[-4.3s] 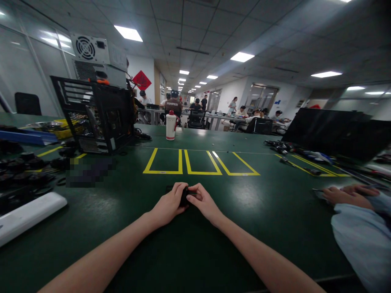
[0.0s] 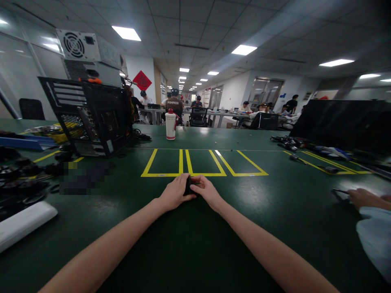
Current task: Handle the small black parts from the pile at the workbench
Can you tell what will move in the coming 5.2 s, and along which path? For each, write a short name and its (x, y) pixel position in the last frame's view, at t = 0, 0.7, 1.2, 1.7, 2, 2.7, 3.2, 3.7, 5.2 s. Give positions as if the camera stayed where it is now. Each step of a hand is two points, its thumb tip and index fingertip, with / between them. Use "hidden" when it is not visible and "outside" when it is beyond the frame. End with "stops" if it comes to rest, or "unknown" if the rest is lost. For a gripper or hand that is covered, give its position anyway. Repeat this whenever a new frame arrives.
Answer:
small black plastic part: (189, 186) (185, 192) (186, 190) (185, 193) stops
left hand: (196, 196)/(192, 176) (185, 199)/(191, 183) (185, 197)/(190, 180) (189, 203)/(191, 180) (190, 204)/(191, 182) (189, 200)/(190, 179) (189, 200)/(191, 180) (192, 203)/(192, 179) (190, 205)/(189, 181)
right hand: (193, 187)/(192, 181) (191, 198)/(190, 186) (192, 192)/(189, 186) (190, 200)/(189, 187) (191, 192)/(189, 185) (192, 191)/(191, 183) (191, 191)/(190, 185) (190, 197)/(190, 186) (188, 197)/(188, 188)

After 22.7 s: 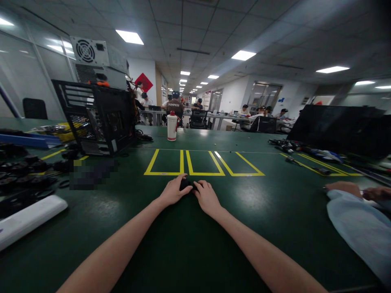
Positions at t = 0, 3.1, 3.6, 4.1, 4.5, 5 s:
small black plastic part: hidden (17, 276) (17, 276) (141, 213) (185, 191) (189, 183)
small black plastic cover: hidden hidden hidden (235, 243) (191, 191) (196, 186)
right hand: (195, 190)/(193, 182) (257, 226)/(255, 216) (252, 228)/(250, 219) (227, 240)/(221, 227) (189, 189)/(187, 188) (191, 183)/(190, 180)

